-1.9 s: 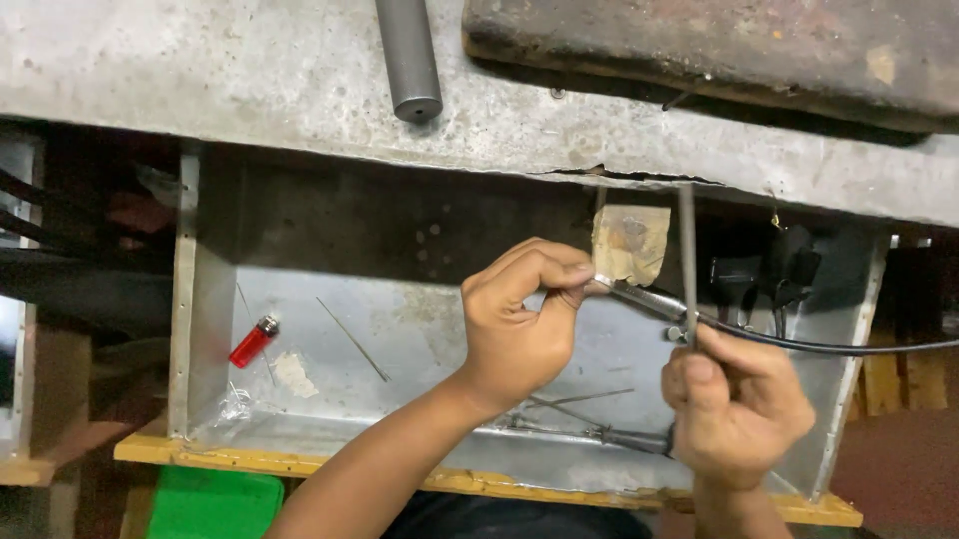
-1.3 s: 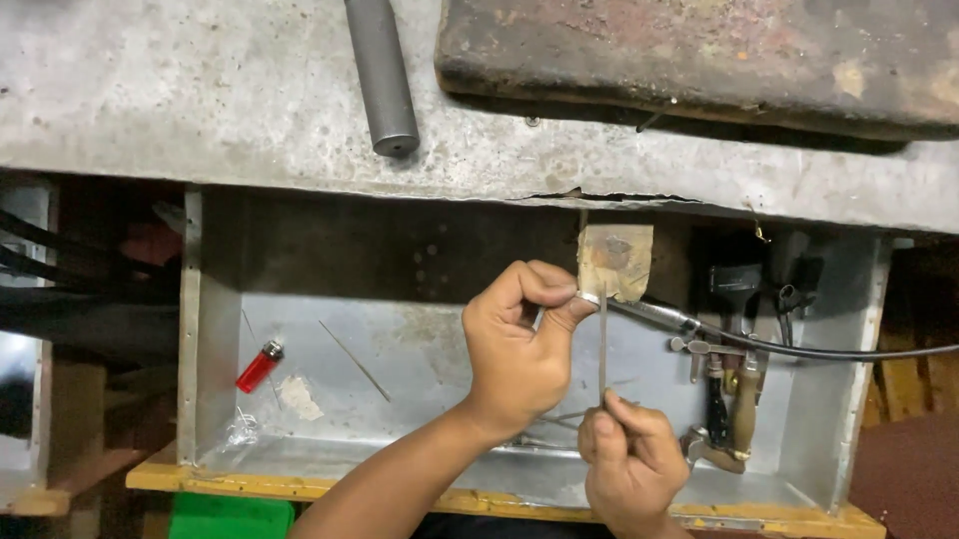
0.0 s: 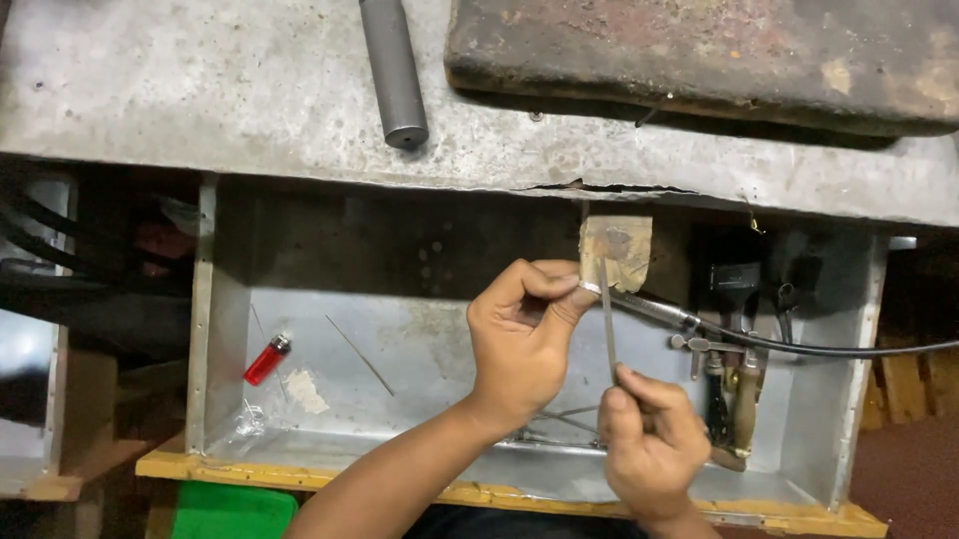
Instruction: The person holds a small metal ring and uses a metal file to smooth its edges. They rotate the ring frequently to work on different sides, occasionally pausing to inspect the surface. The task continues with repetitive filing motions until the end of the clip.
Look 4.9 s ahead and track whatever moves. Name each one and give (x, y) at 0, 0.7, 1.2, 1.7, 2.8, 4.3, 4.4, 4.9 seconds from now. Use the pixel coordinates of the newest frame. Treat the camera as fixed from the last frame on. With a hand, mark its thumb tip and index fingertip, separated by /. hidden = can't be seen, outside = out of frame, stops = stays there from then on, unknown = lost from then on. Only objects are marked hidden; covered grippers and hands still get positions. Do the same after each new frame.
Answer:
metal hand file: (608, 329) (592, 275) (612, 342) (623, 328) (611, 338) (612, 348) (613, 313) (616, 355)
left hand: (586, 290)/(570, 299) (556, 286)/(560, 309) (570, 284)/(560, 307) (567, 286)/(558, 309) (584, 298)/(574, 283) (581, 286)/(565, 303) (564, 288)/(567, 307) (574, 284)/(570, 295)
right hand: (618, 395)/(628, 374) (635, 349)/(639, 332) (620, 413)/(627, 394) (640, 403)/(646, 384) (613, 406)/(627, 384) (616, 407)/(623, 389) (623, 377)/(632, 361) (620, 421)/(625, 403)

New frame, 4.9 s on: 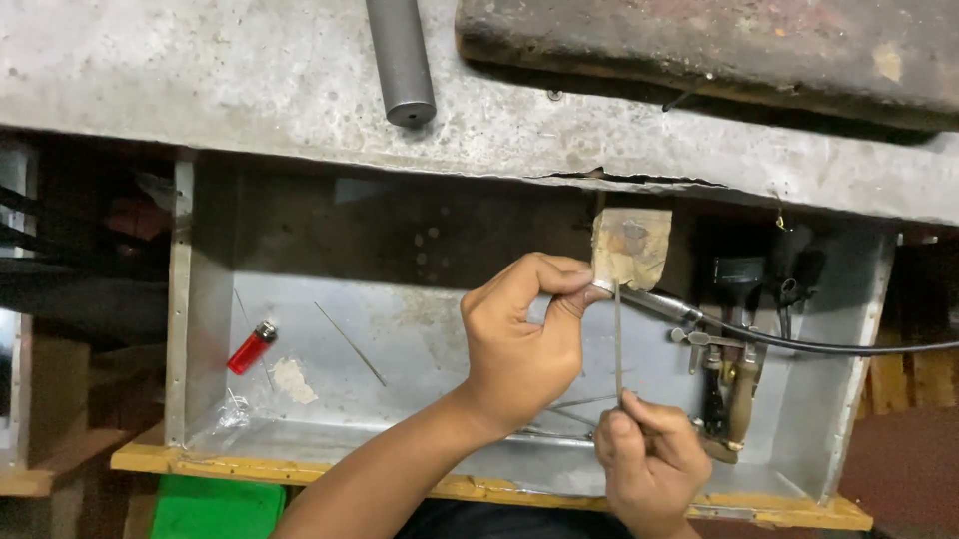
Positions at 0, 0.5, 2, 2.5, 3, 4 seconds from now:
small silver ring: (602, 283) (605, 286) (547, 335) (633, 372) (641, 374) (633, 362)
metal hand file: (619, 349) (674, 289) (630, 268) (708, 346) (726, 335) (709, 306)
left hand: (585, 278)/(582, 291) (556, 278)/(575, 303) (551, 321)/(540, 344) (647, 377)/(633, 367) (647, 382)/(637, 374) (648, 383)/(634, 364)
right hand: (622, 417)/(627, 398) (672, 376)/(682, 356) (672, 322)/(663, 312) (625, 373)/(633, 363) (646, 355)/(647, 353) (643, 347)/(631, 340)

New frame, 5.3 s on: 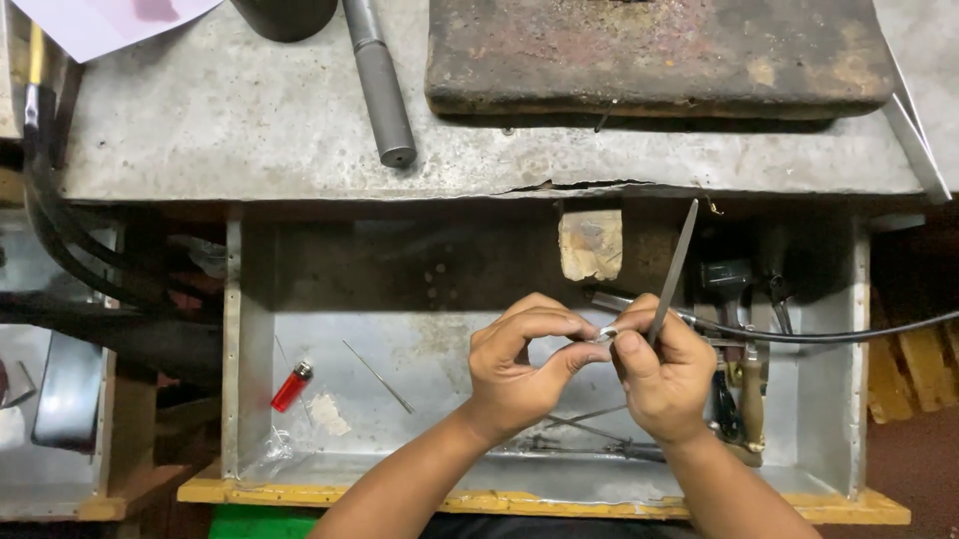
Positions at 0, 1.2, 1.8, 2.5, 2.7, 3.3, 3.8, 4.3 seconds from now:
metal hand file: (674, 271) (665, 278) (666, 280) (660, 284) (672, 273) (673, 276) (686, 283) (690, 294)
left hand: (611, 343)/(586, 327) (582, 321)/(585, 338) (584, 325)/(588, 340) (587, 332)/(585, 346) (591, 332)/(592, 332) (593, 333)/(595, 343) (596, 333)/(597, 332) (598, 343)/(600, 341)
right hand: (625, 329)/(613, 335) (599, 340)/(602, 316) (599, 342)/(602, 316) (608, 337)/(596, 318) (612, 333)/(605, 320) (617, 332)/(609, 334) stops

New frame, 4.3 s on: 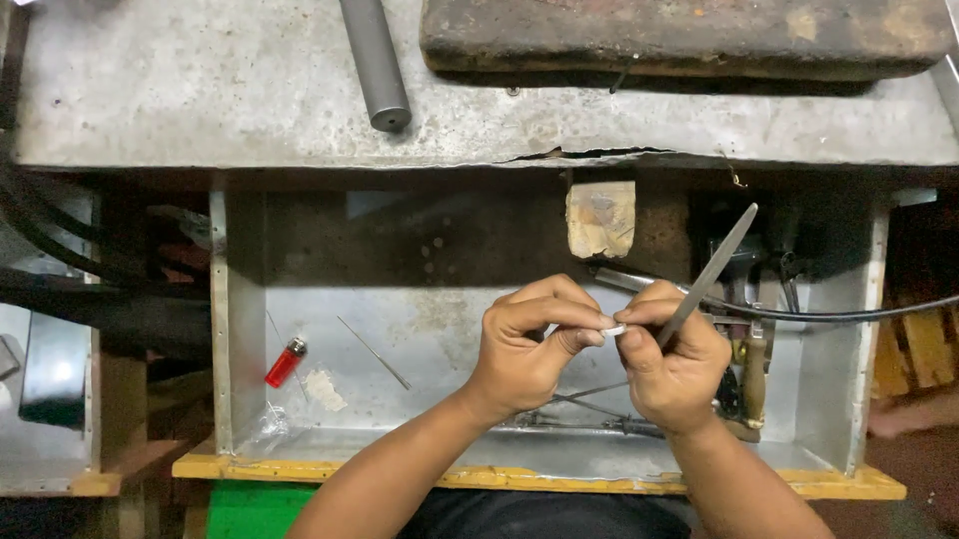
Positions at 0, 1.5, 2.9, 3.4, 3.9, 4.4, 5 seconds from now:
small silver ring: (613, 329) (611, 326) (581, 261) stops
metal hand file: (706, 277) (707, 273) (603, 326) (672, 239) (577, 243) (611, 310) (610, 325)
left hand: (608, 329)/(610, 327) (617, 331)/(609, 317) (578, 266)/(565, 279) (578, 263)/(562, 276) (580, 262)/(569, 274) (577, 261)/(561, 277) (578, 263)/(562, 278)
right hand: (626, 321)/(623, 319) (627, 320)/(624, 318) (609, 392)/(607, 360) (660, 324)/(664, 295) (622, 308)/(620, 285) (615, 367)/(622, 343) (616, 379)/(621, 352)

